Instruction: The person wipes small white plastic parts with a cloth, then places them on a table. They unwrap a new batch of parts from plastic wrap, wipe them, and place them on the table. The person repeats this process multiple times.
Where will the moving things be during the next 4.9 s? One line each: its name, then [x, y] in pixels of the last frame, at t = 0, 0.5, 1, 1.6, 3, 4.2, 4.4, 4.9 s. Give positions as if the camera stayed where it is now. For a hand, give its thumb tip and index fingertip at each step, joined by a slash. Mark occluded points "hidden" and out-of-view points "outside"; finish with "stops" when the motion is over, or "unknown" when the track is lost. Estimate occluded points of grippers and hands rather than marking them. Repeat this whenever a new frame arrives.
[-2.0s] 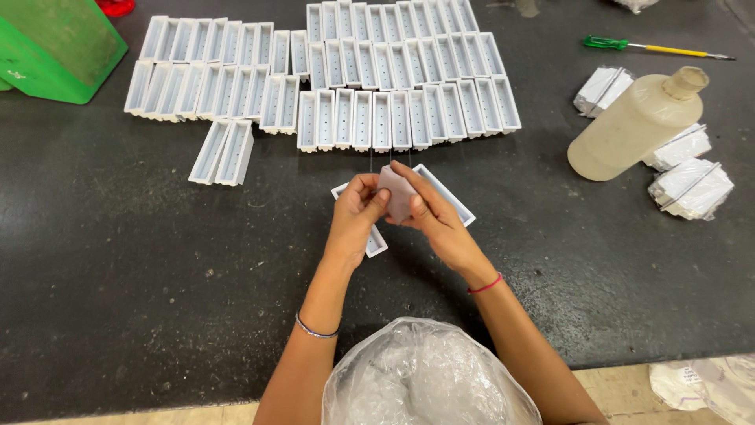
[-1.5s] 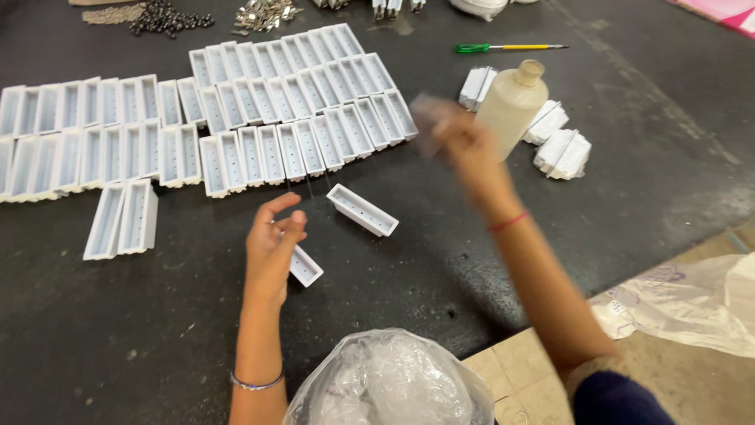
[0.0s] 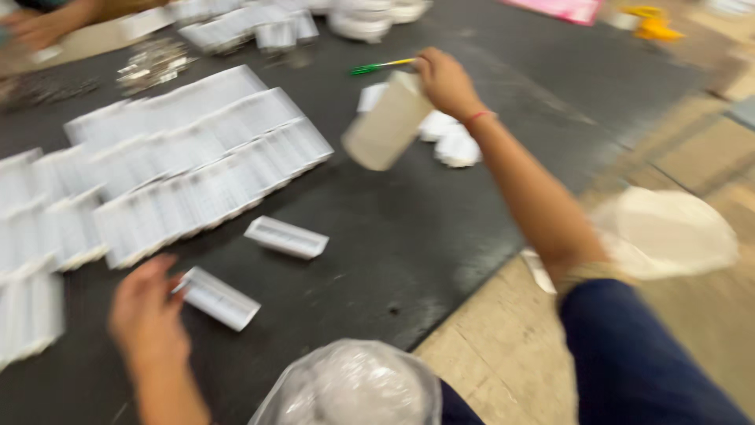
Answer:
small greyish-pink cloth: hidden [437, 161] [375, 172] [271, 192] [254, 220] [226, 240] [204, 326] [221, 239]
translucent plastic bottle: [387, 122] [432, 99] [400, 134] [384, 136] stops
white rectangular plastic housing: [217, 299] [217, 299] [217, 299] [217, 299] [220, 278] [241, 285] [181, 289] [221, 284]
right hand: [415, 61]/[414, 60] [448, 121]/[443, 122] [390, 89]/[389, 77] [276, 175]/[264, 177] [260, 218]/[248, 197] [252, 252]/[231, 243] [239, 315]/[213, 322] [244, 253]/[228, 240]

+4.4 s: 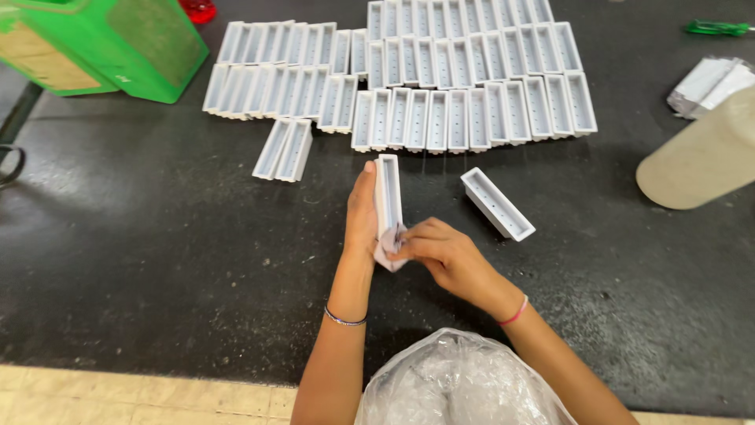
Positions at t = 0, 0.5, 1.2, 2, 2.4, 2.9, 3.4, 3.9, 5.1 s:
small greyish-pink cloth: [392, 247] [444, 182] [387, 237] [399, 223] [443, 188] [413, 239] [461, 193] [450, 189] [435, 204]
white rectangular plastic housing: [388, 203] [421, 221] [375, 196] [394, 191] [435, 226] [375, 196] [418, 212] [436, 229] [419, 228]
left hand: [370, 164]/[392, 173] [405, 173]/[429, 187] [343, 167]/[370, 168] [371, 173]/[399, 178] [410, 182]/[434, 186] [347, 172]/[384, 170] [405, 180]/[434, 180] [417, 186]/[448, 191] [395, 178]/[432, 177]
right hand: [419, 255]/[400, 250] [455, 205]/[450, 187] [410, 254]/[395, 245] [417, 240]/[404, 228] [450, 216]/[439, 202] [428, 243]/[417, 234] [464, 194]/[464, 176] [451, 204]/[446, 181] [434, 225]/[424, 203]

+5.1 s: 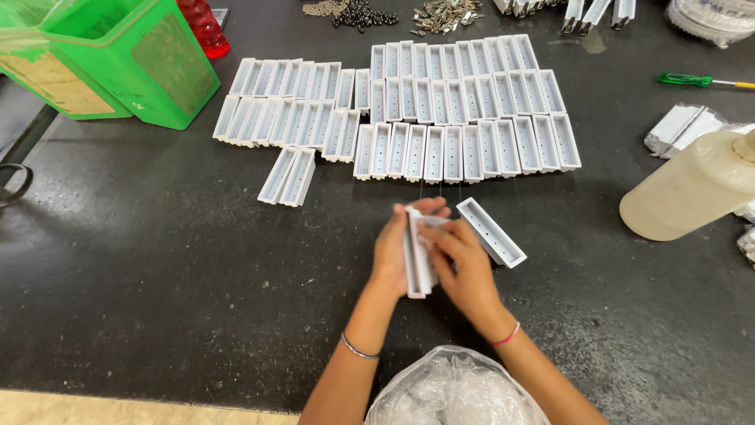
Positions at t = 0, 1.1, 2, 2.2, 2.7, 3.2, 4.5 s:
small greyish-pink cloth: [432, 230] [405, 262] [389, 299] [401, 286] [375, 309] [418, 249] [416, 248]
white rectangular plastic housing: [416, 253] [364, 236] [371, 235] [369, 235] [384, 235] [401, 208] [402, 215]
left hand: [393, 205]/[429, 204] [336, 191]/[371, 185] [345, 193]/[378, 190] [342, 194]/[374, 189] [355, 195]/[386, 191] [374, 198]/[382, 181] [386, 201]/[392, 191]
right hand: [431, 250]/[421, 228] [417, 269]/[401, 256] [413, 306]/[385, 301] [422, 299]/[394, 292] [395, 316]/[370, 309] [432, 253]/[422, 235] [420, 258]/[417, 237]

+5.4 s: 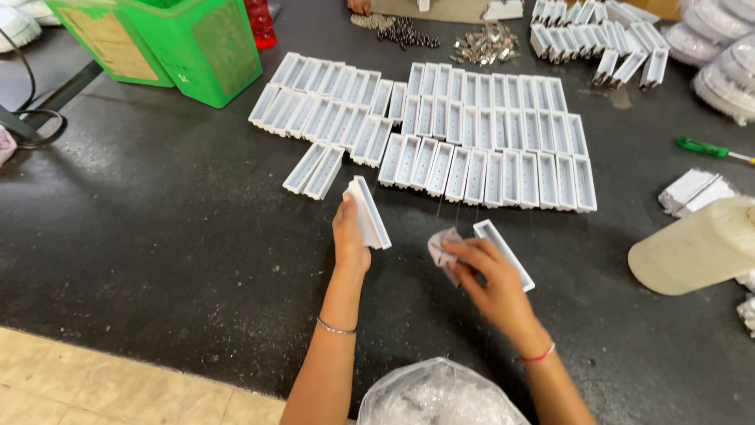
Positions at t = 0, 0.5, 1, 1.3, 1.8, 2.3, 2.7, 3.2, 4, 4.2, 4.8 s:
small greyish-pink cloth: [445, 250] [424, 269] stops
white rectangular plastic housing: [368, 213] [370, 218] [358, 226] [360, 227] [352, 207] [343, 180] [339, 174] [317, 168] [322, 165] stops
white rectangular plastic housing: [304, 168] [304, 168] [304, 168] [304, 168] [304, 168] [304, 168] [303, 162] [280, 162] stops
white rectangular plastic housing: [324, 172] [324, 172] [324, 172] [324, 172] [324, 172] [324, 172] [325, 162] [304, 160] [305, 160] stops
left hand: [345, 197]/[358, 193] [362, 193]/[369, 192] [359, 200]/[352, 195] [369, 208]/[345, 192] [359, 227]/[351, 205] [341, 195]/[333, 190] [341, 186]/[331, 179] [321, 179]/[310, 171] [326, 170]/[313, 162] [320, 179]/[313, 168] [323, 176]/[324, 170]
right hand: [453, 266]/[445, 244] [434, 284]/[427, 262] stops

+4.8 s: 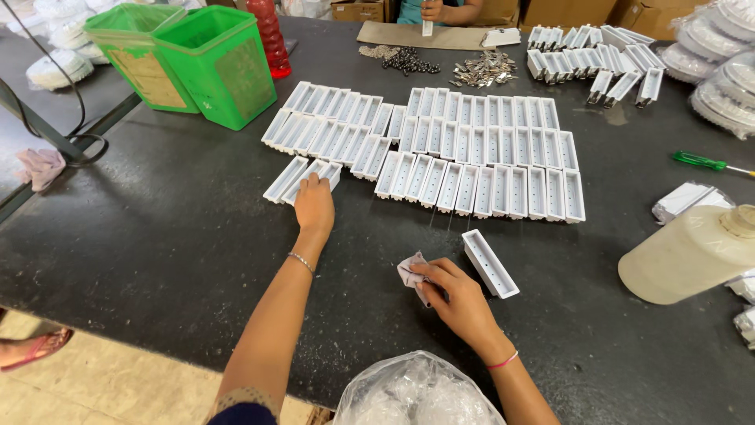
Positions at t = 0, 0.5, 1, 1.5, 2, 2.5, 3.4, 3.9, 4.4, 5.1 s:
small greyish-pink cloth: [413, 272] [418, 271] [417, 271] [414, 271] [417, 271] [417, 271] [483, 237] [513, 248] [480, 245] [480, 239]
white rectangular plastic housing: [490, 263] [490, 263] [490, 263] [490, 263] [490, 263] [490, 263] [490, 263] [492, 266] [454, 257] [444, 267]
white rectangular plastic housing: [284, 179] [284, 179] [290, 174] [290, 171] [294, 167] [295, 167] [286, 174] stops
left hand: [324, 190]/[325, 185] [316, 180]/[313, 172] [303, 185]/[297, 188] [296, 182]/[288, 179] [297, 177]/[298, 173] [297, 180]/[296, 175] [356, 200]/[354, 179] [466, 251]/[456, 256] [445, 242]/[451, 241] [448, 239]/[462, 239]
right hand: [421, 287]/[414, 269] [425, 284]/[420, 266] [424, 285]/[419, 268] [421, 287]/[414, 268] [425, 286]/[418, 267] [425, 286]/[418, 267] [489, 251]/[492, 233] [522, 248]/[523, 240] [488, 248]/[486, 236] [484, 249]/[489, 231]

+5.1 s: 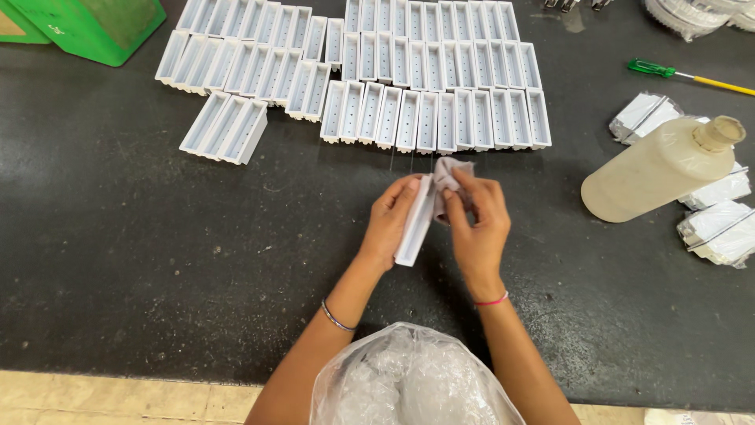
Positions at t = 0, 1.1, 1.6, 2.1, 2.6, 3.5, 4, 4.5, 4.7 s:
small greyish-pink cloth: [449, 181] [389, 144] [353, 216] [381, 195] [337, 206] [346, 160] [363, 137] [348, 210] [354, 219]
white rectangular plastic housing: [415, 221] [373, 205] [323, 183] [300, 177] [309, 177] [334, 196] [354, 197] [337, 184] [339, 185]
left hand: [413, 184]/[427, 180] [381, 162]/[392, 153] [327, 148]/[341, 139] [299, 148]/[311, 136] [307, 151]/[321, 140] [339, 153]/[352, 144] [350, 157]/[366, 147] [334, 156]/[346, 151] [331, 154]/[346, 149]
right hand: [454, 192]/[459, 170] [400, 162]/[389, 148] [364, 227]/[349, 212] [394, 213]/[376, 198] [355, 229]/[334, 212] [361, 185]/[338, 169] [372, 163]/[355, 149] [367, 221]/[345, 209] [373, 241]/[351, 226]

